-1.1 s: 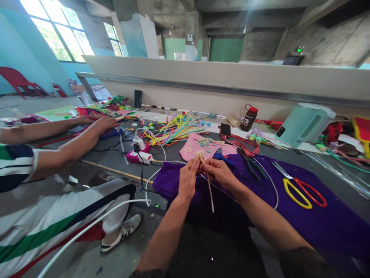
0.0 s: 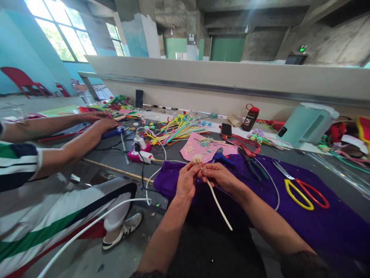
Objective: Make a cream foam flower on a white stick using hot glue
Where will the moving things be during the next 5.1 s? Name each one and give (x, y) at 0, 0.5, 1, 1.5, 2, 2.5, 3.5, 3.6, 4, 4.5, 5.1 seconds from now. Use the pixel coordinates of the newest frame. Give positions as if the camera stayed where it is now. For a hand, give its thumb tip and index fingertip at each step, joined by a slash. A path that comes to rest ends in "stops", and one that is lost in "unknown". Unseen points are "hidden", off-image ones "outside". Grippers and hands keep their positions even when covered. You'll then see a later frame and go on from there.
cream flower on white stem: (205, 176) (208, 173) (207, 175) (203, 177) (205, 176) (203, 177) (165, 156) (164, 158) (191, 174) (206, 182) (211, 176)
left hand: (201, 166)/(201, 165) (202, 163)/(206, 167) (203, 164)/(204, 163) (201, 166)/(201, 166) (201, 165)/(203, 163) (200, 165)/(200, 164) (159, 150)/(162, 151) (159, 151)/(162, 152) (194, 166)/(193, 168) (209, 182)/(207, 185) (210, 183)/(208, 180)
right hand: (202, 171)/(200, 177) (205, 168)/(203, 174) (203, 171)/(201, 177) (200, 173)/(200, 178) (203, 171)/(199, 176) (200, 173)/(197, 178) (203, 187)/(204, 195) (208, 189)/(210, 198) (211, 178)/(209, 185) (210, 182)/(205, 169) (209, 185)/(206, 171)

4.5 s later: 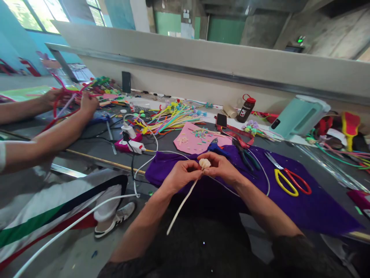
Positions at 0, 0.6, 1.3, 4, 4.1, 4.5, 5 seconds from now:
cream flower on white stem: (200, 173) (206, 167) (205, 170) (185, 168) (186, 168) (175, 162) (177, 164)
scissors with yellow and red handles: (284, 172) (284, 172) (284, 172) (222, 158) (217, 162) (201, 173) (201, 174)
left hand: (203, 173)/(201, 176) (204, 174)/(203, 171) (202, 174)/(203, 173) (184, 162)/(184, 161) (184, 163)/(184, 161) (183, 167)/(182, 163) (185, 169)/(184, 167)
right hand: (205, 173)/(200, 160) (203, 176)/(200, 162) (204, 177)/(200, 166) (214, 169)/(219, 140) unknown

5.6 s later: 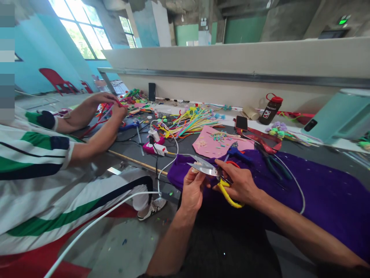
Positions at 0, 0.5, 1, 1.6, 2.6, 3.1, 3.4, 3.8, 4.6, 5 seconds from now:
cream flower on white stem: (197, 166) (198, 166) (198, 166) (206, 173) (203, 171) (193, 166) (194, 166) (192, 167) (196, 169) (198, 172)
scissors with yellow and red handles: (220, 178) (220, 177) (220, 177) (230, 166) (223, 172) (217, 178) (217, 178) (218, 178) (219, 178) (221, 176)
right hand: (216, 187)/(217, 162) (216, 187)/(217, 162) (216, 187)/(216, 162) (223, 176)/(221, 158) (219, 182)/(218, 159) (215, 188)/(214, 163) (215, 187)/(215, 163) (217, 184)/(216, 162) stops

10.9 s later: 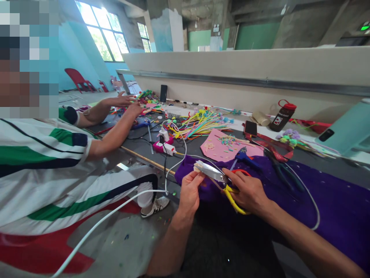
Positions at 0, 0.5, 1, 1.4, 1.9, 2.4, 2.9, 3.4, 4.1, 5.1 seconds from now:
cream flower on white stem: (201, 169) (201, 169) (203, 174) (203, 176) (202, 176) (230, 185) (231, 186) (223, 177) (204, 169) (206, 169)
scissors with yellow and red handles: (226, 183) (227, 183) (232, 180) (232, 181) (231, 183) (248, 165) (245, 167) (245, 168) (229, 184) (228, 185)
left hand: (205, 174)/(205, 173) (205, 174)/(205, 172) (203, 172)/(206, 170) (203, 173)/(206, 171) (203, 173)/(206, 172) (234, 186)/(236, 187) (238, 186)/(238, 191) (226, 174)/(230, 174) (211, 172)/(213, 174) (212, 175)/(214, 178)
right hand: (225, 190)/(223, 171) (227, 188)/(224, 171) (228, 187)/(226, 169) (228, 189)/(225, 170) (228, 192)/(226, 171) (242, 180)/(236, 159) (241, 180)/(233, 161) (240, 179)/(237, 158) (228, 194)/(227, 172) (225, 194)/(224, 172)

